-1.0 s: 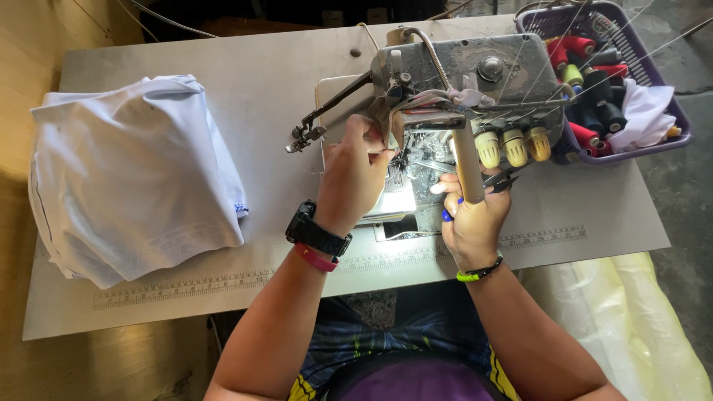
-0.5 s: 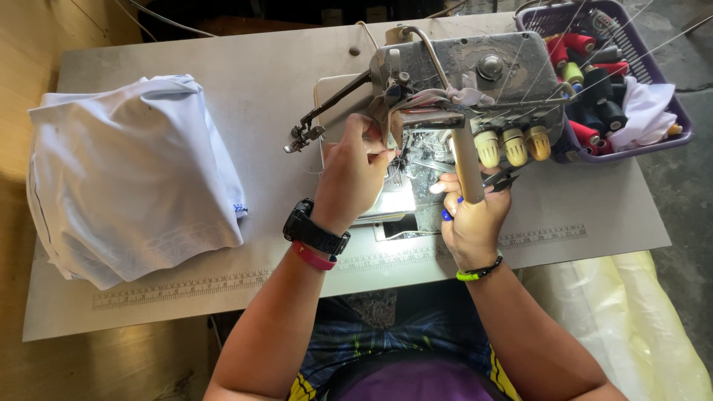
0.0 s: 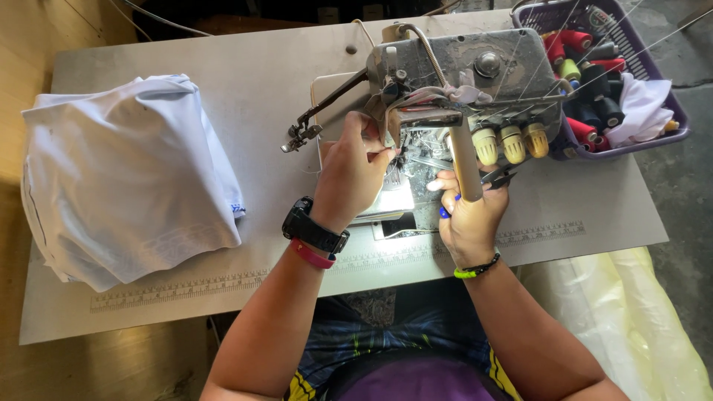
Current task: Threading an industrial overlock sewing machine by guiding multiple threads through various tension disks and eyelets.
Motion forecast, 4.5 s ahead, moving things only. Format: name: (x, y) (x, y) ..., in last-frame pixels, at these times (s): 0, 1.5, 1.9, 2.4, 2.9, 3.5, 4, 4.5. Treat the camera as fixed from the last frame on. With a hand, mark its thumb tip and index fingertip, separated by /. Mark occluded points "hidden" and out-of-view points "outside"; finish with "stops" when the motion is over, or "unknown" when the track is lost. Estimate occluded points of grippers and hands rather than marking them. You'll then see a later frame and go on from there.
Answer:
left hand: (392, 151)/(376, 129) (390, 152)/(375, 134) (390, 151)/(376, 135) (390, 152)/(376, 134) (389, 152)/(377, 136) (391, 151)/(378, 136) (377, 148)/(363, 140) (388, 149)/(370, 137)

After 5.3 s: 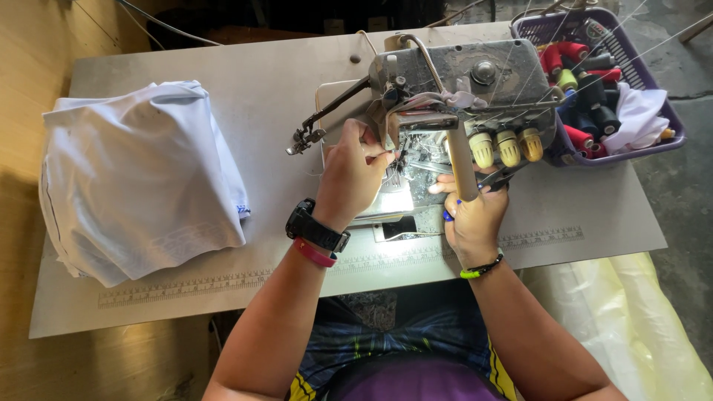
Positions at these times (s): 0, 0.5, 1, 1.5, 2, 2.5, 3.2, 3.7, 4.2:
black and blue thread snips with tweezers: (495, 180) (495, 179) (495, 179) (515, 212) (579, 199) (565, 195) hidden hidden hidden
metal presser foot arm: (329, 110) (329, 110) (329, 110) (329, 110) (338, 109) (366, 121) (390, 144) stops
small white fabric scrap: (637, 119) (637, 119) (637, 119) (637, 119) (637, 119) (637, 119) (637, 119) (637, 119) outside
white sewing thread: (390, 155) (389, 154) (391, 154) (359, 168) (354, 165) hidden hidden (356, 169) (356, 169)
left hand: (388, 154)/(374, 141) (389, 154)/(376, 141) (393, 153)/(378, 139) (322, 132)/(304, 122) (308, 151)/(305, 130) (370, 134)/(360, 155) (403, 181)/(382, 154) (249, 203)/(221, 157) (226, 236)/(178, 214)
right hand: (477, 171)/(468, 170) (477, 172)/(467, 171) (481, 170)/(467, 169) (492, 191)/(500, 193) (549, 185)/(568, 185) (534, 176)/(553, 178) (386, 105)/(436, 75) unknown

